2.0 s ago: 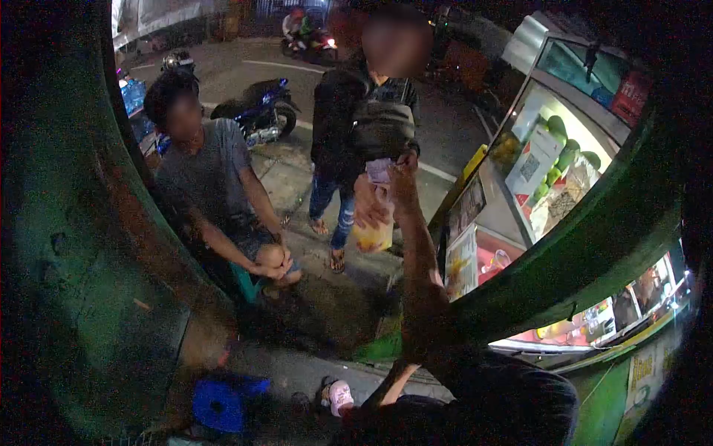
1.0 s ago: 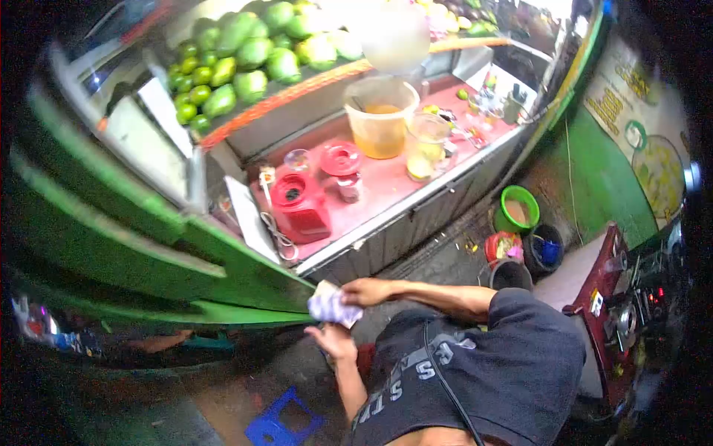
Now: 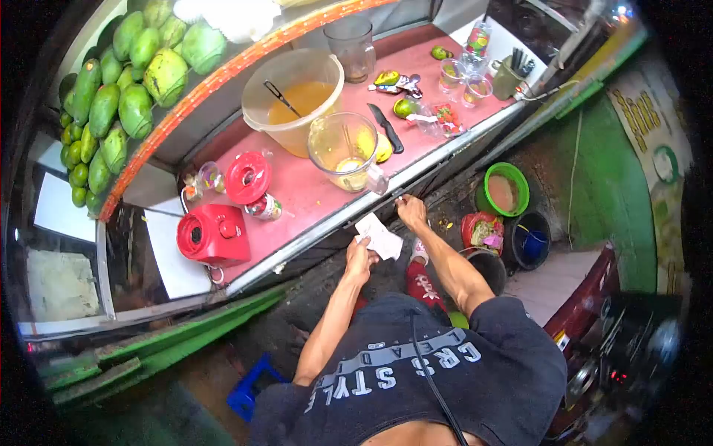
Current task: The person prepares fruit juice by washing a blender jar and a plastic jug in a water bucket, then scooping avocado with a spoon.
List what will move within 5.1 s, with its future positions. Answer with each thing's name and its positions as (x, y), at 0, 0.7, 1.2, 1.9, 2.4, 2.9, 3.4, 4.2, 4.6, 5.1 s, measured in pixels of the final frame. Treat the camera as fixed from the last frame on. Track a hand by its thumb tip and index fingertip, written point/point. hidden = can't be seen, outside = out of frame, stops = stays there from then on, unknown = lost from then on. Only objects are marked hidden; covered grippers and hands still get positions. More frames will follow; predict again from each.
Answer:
banknotes: (379, 236) (397, 205) hidden hidden hidden hidden hidden hidden hidden hidden
cash drawer: (393, 202) (412, 200) (419, 186) hidden hidden hidden hidden hidden hidden hidden
clear blender jar: (345, 153) (345, 153) (383, 176) (503, 192) (522, 180) (528, 185) (522, 193) (519, 181) (524, 184) (528, 175)
blue plastic water dipper: (534, 242) (534, 242) (534, 242) (535, 237) (549, 209) (551, 204) (557, 198) (551, 197) (557, 192) (538, 223)
left hand: (368, 237)/(371, 236) (364, 191)/(355, 192) (390, 149)/(368, 157) (508, 188)/(496, 175) (533, 189)/(536, 183) (535, 183)/(535, 176) (534, 186)/(536, 180) (539, 175)/(529, 175) (521, 182)/(522, 166) (525, 173)/(523, 175)
right hand: (398, 199)/(402, 198) (420, 216)/(418, 210) (445, 193)/(442, 186) (530, 231)/(525, 232) (539, 214)/(543, 220) (541, 215)/(547, 218) (547, 205)/(550, 211) (542, 207)/(546, 210) (546, 203)/(552, 205) (528, 228)/(527, 234)

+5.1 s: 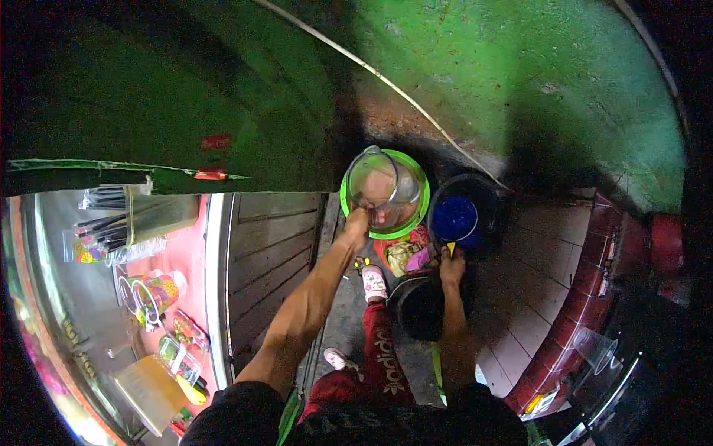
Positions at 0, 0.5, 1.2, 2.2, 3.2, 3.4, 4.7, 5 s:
clear blender jar: (382, 182) (409, 225) (399, 299) outside stops
larger avocado half: (170, 346) (170, 346) (170, 346) (170, 346) (218, 390) (225, 414) outside outside
metal spoon: hidden hidden (148, 296) (148, 296) (148, 296) (148, 296) outside outside
left hand: (369, 201)/(371, 199) (379, 198)/(383, 202) (284, 295)/(296, 316) outside (194, 412)/(194, 402) (202, 432)/(203, 423) outside outside
right hand: (442, 249)/(449, 247) (429, 290)/(437, 282) (420, 336)/(425, 329) (175, 379)/(159, 362) (178, 392)/(173, 381) (153, 354)/(152, 349) outside outside

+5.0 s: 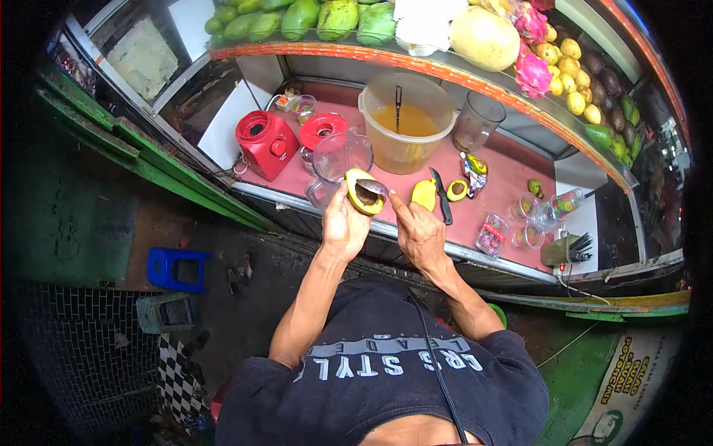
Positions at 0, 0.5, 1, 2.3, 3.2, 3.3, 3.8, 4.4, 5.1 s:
larger avocado half: (364, 192) (350, 189) (292, 171) (252, 188) (265, 175) (267, 173) (265, 174) (270, 174) (282, 180)
metal spoon: (378, 190) (349, 194) hidden (238, 200) (253, 179) (256, 176) (255, 178) (257, 175) (267, 190)
left hand: (342, 182)/(361, 173) (316, 186)/(332, 176) (246, 188)/(253, 175) (201, 198)/(213, 180) (215, 180)/(230, 167) (217, 178)/(232, 166) (216, 176)/(233, 163) (219, 177)/(236, 164) (236, 175)/(253, 166)
right hand: (404, 215)/(394, 193) (376, 223)/(357, 194) (295, 211)/(280, 199) (264, 225)/(240, 202) (280, 214)/(254, 182) (281, 214)/(256, 182) (281, 214)/(257, 182) (281, 205)/(259, 179) (286, 228)/(272, 195)

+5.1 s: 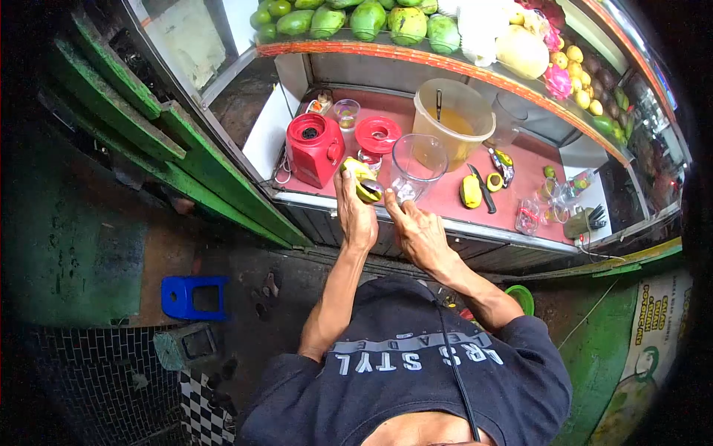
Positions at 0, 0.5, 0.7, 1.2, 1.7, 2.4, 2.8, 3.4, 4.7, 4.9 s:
larger avocado half: (363, 181) (360, 174) (358, 174) (361, 177) (374, 188) (384, 189) (393, 191) (434, 204) (500, 295) (499, 320)
metal spoon: (374, 188) (375, 176) (372, 179) (376, 187) (398, 173) (392, 197) (409, 185) (441, 211) (504, 308) (500, 332)
left hand: (340, 173)/(353, 164) (338, 172)/(351, 160) (338, 172)/(346, 160) (346, 179)/(347, 157) (346, 179)/(368, 169) (369, 178)/(375, 162) (369, 181)/(387, 174) (421, 197)/(429, 188) (499, 279)/(509, 281) (500, 305)/(509, 304)
right hand: (402, 224)/(389, 192) (404, 214)/(391, 178) (401, 215)/(387, 179) (406, 223)/(391, 191) (421, 209)/(409, 179) (414, 234)/(405, 202) (429, 221)/(421, 192) (456, 246)/(453, 218) (485, 341)/(505, 323) (478, 360)/(498, 346)

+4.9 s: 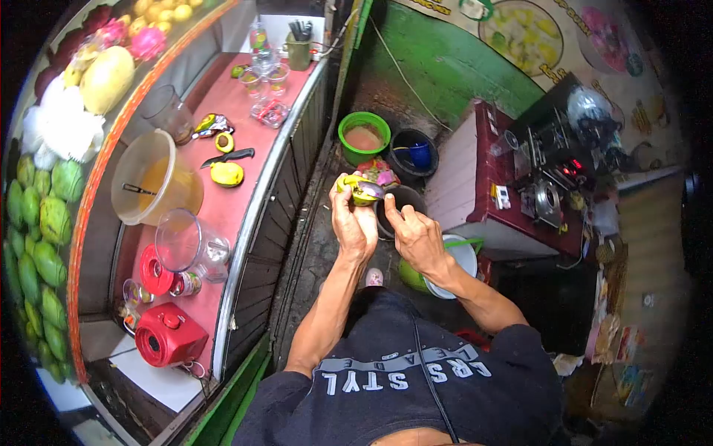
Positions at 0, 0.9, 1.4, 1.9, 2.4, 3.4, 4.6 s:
larger avocado half: (360, 190) (526, 245) (556, 265) (555, 267) (559, 251) (580, 260) (586, 264)
metal spoon: (374, 192) (529, 257) (558, 272) (553, 283) (566, 274) (583, 267) (585, 270)
left hand: (343, 187)/(346, 173) (523, 245)/(524, 229) (558, 252)/(557, 252) (562, 263)/(556, 266) (559, 236)/(564, 244) (584, 250)/(581, 251) (590, 256)/(587, 256)
right hand: (400, 221)/(389, 198) (526, 283)/(533, 265) (550, 293)/(559, 280) (552, 290)/(550, 288) (563, 288)/(565, 283) (578, 284)/(585, 272) (581, 287)/(584, 279)

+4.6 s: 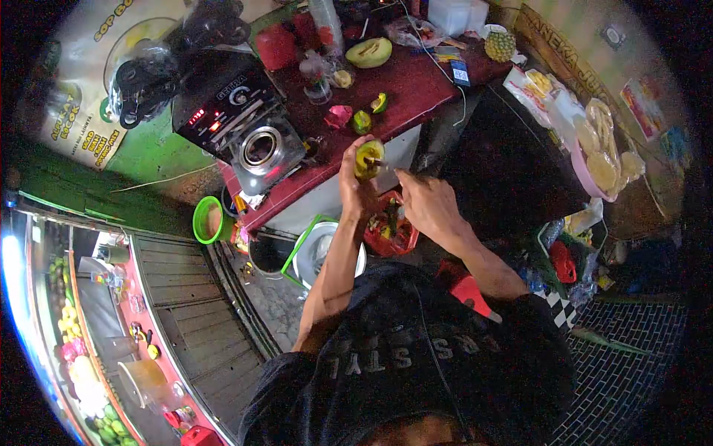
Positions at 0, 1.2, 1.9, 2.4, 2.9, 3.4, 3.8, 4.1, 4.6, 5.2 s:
larger avocado half: (369, 157) (376, 151) (379, 158) (385, 161) (380, 164) (383, 161) (379, 156) stops
metal spoon: (381, 164) (382, 162) (388, 162) (392, 173) (401, 175) (394, 170) (402, 163) (397, 158) (390, 179) (398, 169)
left hand: (349, 148)/(367, 138) (350, 145)/(373, 134) (353, 142)/(380, 134) (383, 150)/(392, 147) (362, 148)/(384, 144) (358, 142)/(387, 141) (356, 147)/(378, 148) (370, 142)/(387, 143) (368, 145)/(372, 135) (365, 143)/(375, 133)
right hand: (404, 194)/(398, 175) (399, 190)/(397, 164) (408, 191)/(402, 169) (406, 185)/(404, 180) (414, 185)/(411, 188) (407, 181)/(405, 177) (415, 179)/(413, 171) (419, 186)/(415, 169) (407, 204)/(400, 180) (413, 185)/(410, 176)

